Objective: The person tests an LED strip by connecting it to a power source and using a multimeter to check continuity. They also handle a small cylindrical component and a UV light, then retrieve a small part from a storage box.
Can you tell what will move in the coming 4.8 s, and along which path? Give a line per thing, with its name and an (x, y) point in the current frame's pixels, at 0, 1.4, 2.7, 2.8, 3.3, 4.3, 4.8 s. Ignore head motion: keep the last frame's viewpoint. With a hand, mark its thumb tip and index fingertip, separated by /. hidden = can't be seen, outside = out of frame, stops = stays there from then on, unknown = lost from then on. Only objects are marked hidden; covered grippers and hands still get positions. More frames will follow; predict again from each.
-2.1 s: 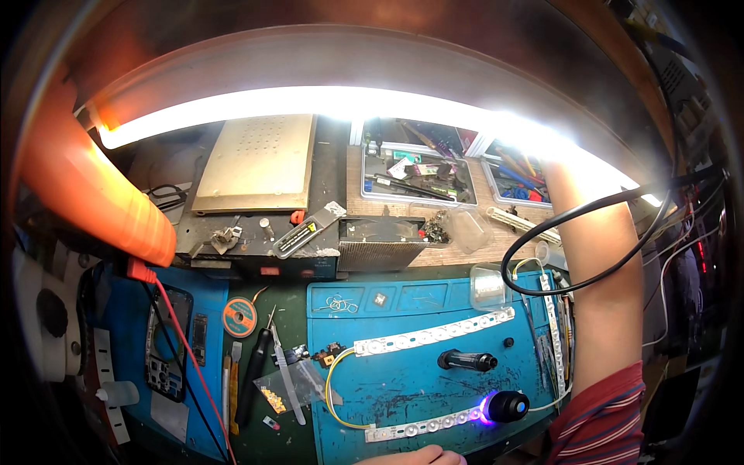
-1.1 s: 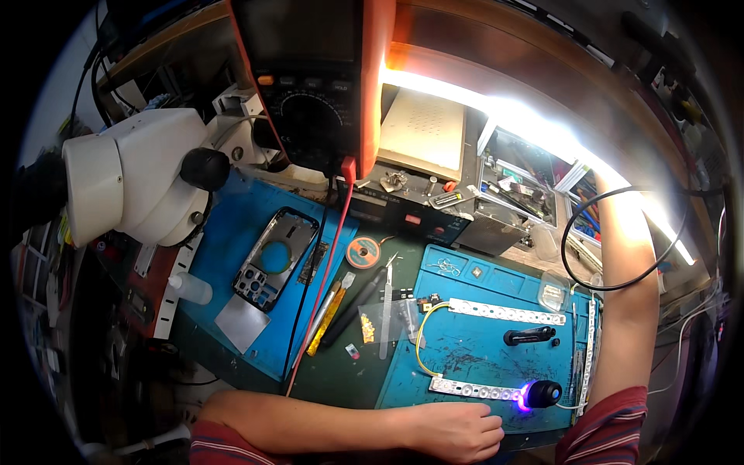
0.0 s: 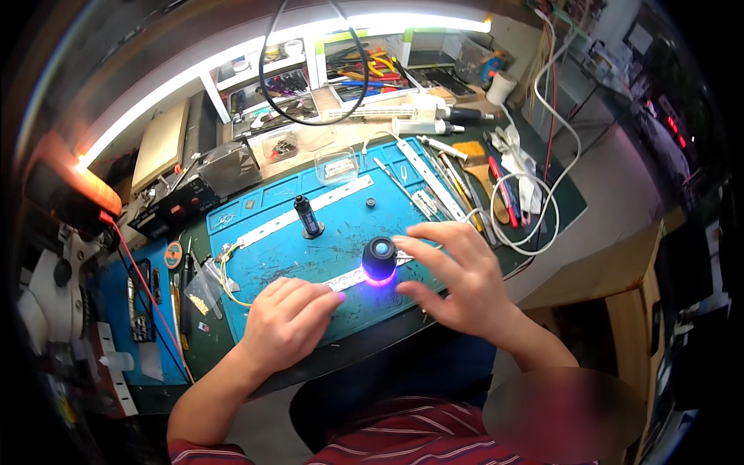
black UV curing lamp: (379, 257) (397, 238) (405, 236) (406, 235) (420, 233) (410, 237) (389, 253)
left hand: (327, 309)/(340, 298) (353, 278)/(354, 258) (361, 282)/(359, 266) (361, 282)/(359, 266) (362, 279)/(359, 267) (353, 283)/(360, 266) (340, 269)/(347, 250)
right hand: (406, 282)/(403, 239) (385, 256)/(396, 212) (393, 253)/(409, 211) (393, 251)/(410, 210) (405, 247)/(425, 204) (397, 256)/(413, 210) (380, 276)/(390, 229)

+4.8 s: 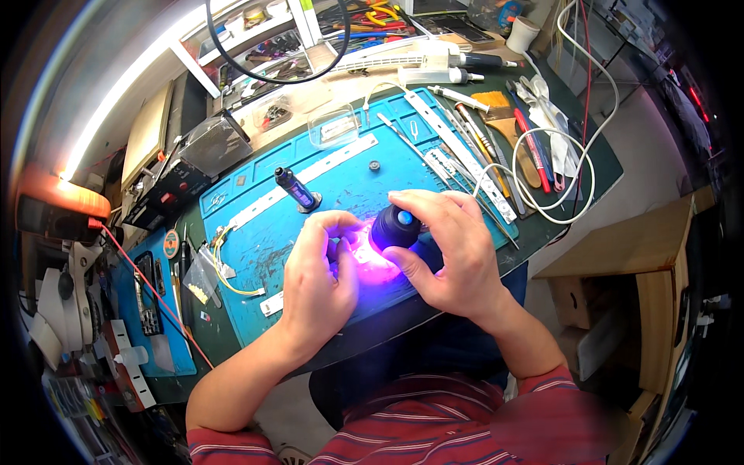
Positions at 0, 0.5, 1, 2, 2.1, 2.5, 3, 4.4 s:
black UV curing lamp: (395, 229) (383, 236) stops
white LED strip with wire lead: (462, 151) (462, 151) (462, 151) (483, 94) (499, 80) (556, 158) (339, 326) (191, 253)
white LED strip without wire: (358, 256) (344, 264) stops
left hand: (344, 246)/(349, 224) (316, 240)/(303, 223) (285, 213)/(247, 175) (301, 228)/(251, 186) (300, 227)/(250, 183) (212, 212)/(174, 180) (318, 360)/(311, 332) (194, 290)/(181, 271)
right hand: (387, 255)/(394, 199) (381, 261)/(379, 207) (381, 258)/(383, 209) (473, 83)/(481, 86) (494, 69)/(500, 73) (599, 146)/(578, 140) (395, 355)/(371, 342) (420, 272)/(409, 262)

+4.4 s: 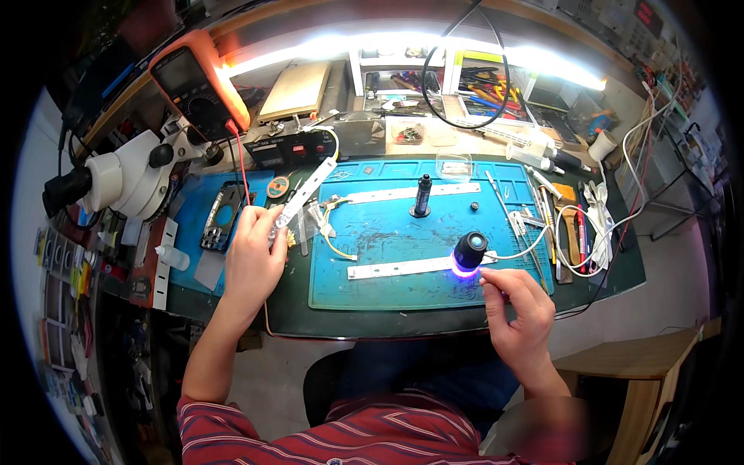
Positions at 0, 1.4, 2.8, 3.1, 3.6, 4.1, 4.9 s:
black UV curing lamp: (470, 251) (470, 251) (470, 251) (470, 251) (470, 251) (470, 251) (488, 234)
white LED strip with wire lead: (299, 201) (324, 196) (289, 212) (240, 198) (250, 201) (207, 194) (225, 206)
left hand: (285, 230)/(282, 210) (315, 169)/(318, 154) (257, 256)/(255, 232) (226, 254)/(220, 236) (226, 259)/(226, 242) (232, 274)/(226, 251) (240, 281)/(238, 266)
right hand: (486, 286)/(485, 274) (606, 418)/(614, 414) (481, 385)/(476, 385) (483, 374)/(479, 371) (483, 368)/(482, 362) (498, 315)/(509, 289) (488, 255)/(503, 226)

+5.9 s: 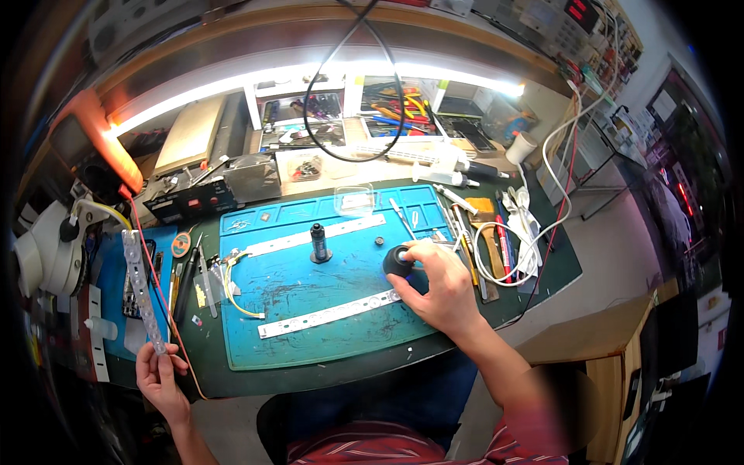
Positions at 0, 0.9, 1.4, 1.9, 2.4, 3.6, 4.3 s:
white LED strip with wire lead: (142, 291) (331, 394) (377, 382) (512, 292) (506, 289) (470, 295) (478, 290)
white LED strip without wire: (331, 314) (331, 314) (331, 314) (340, 303) (315, 316) (324, 325) (324, 325)
small clear zip bag of yellow LEDs: (209, 288) (209, 288) (209, 288) (209, 288) (209, 288) (215, 285) (157, 278)
left hand: (161, 355)/(154, 339) (248, 396)/(255, 391) (292, 344)/(294, 333) (301, 331)/(314, 307) (274, 334)/(289, 319) (230, 307)/(214, 253) (148, 285)/(147, 277)
right hand: (395, 279)/(409, 257) (396, 396)/(393, 358) (448, 399)/(436, 392) (528, 362)/(519, 346) (526, 362)/(517, 346) (513, 358)/(500, 339) (519, 355)/(505, 338)

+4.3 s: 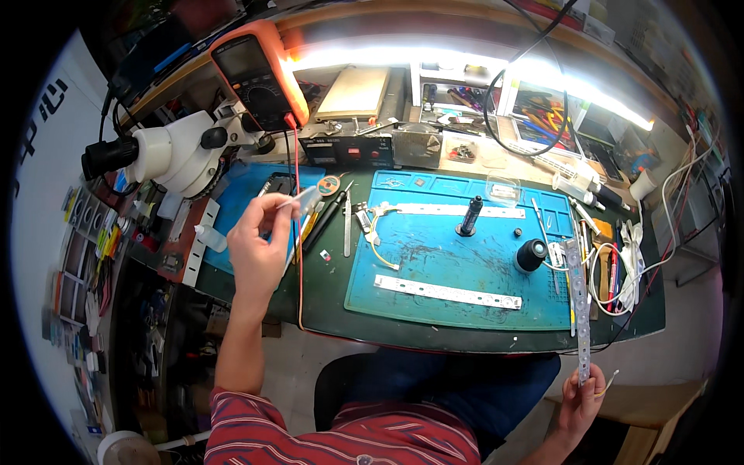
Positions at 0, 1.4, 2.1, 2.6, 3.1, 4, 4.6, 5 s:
white LED strip with wire lead: (580, 308) (569, 309) (576, 319) (571, 309) (507, 332) (459, 314) (447, 308) (447, 308)
small clear zip bag of yellow LEDs: (302, 203) (357, 280) (357, 280) (357, 283) (351, 267) (345, 262) stops
narrow grey component tape strip: (348, 224) (386, 126) (412, 123) hidden hidden hidden hidden hidden
left hand: (288, 209)/(290, 201) (360, 150)/(371, 134) (389, 149)/(402, 131) (361, 318)/(353, 256) (334, 282)/(346, 250) (394, 317)/(400, 296) (356, 417)/(346, 393) (336, 410)/(309, 386)
right hand: (592, 383)/(585, 364) (589, 387)/(583, 365) (591, 396)/(586, 376) (582, 379)/(577, 364) (554, 373)/(549, 364) (547, 324)/(555, 304) (393, 401)/(382, 393) (366, 415)/(367, 404)

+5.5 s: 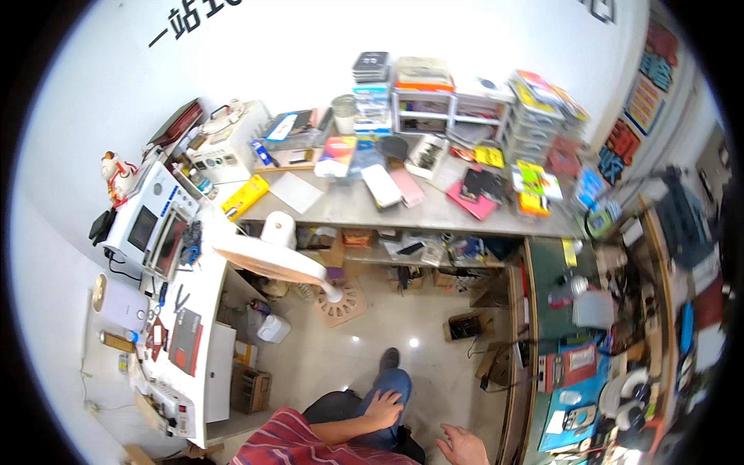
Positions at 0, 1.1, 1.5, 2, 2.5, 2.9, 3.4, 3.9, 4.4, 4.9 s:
left hand: (397, 416)/(403, 404) (284, 159)/(294, 135) (286, 151)/(297, 130) (285, 126)/(296, 114) (282, 125)/(297, 112) (283, 125)/(297, 111) (285, 115)/(294, 108) stops
right hand: (433, 442)/(446, 425) (310, 159)/(311, 161) (310, 156)/(309, 158) (312, 129)/(311, 130) (318, 145)/(315, 145) (316, 150)/(314, 147) (309, 156)/(305, 149) (326, 140)/(325, 135) stops

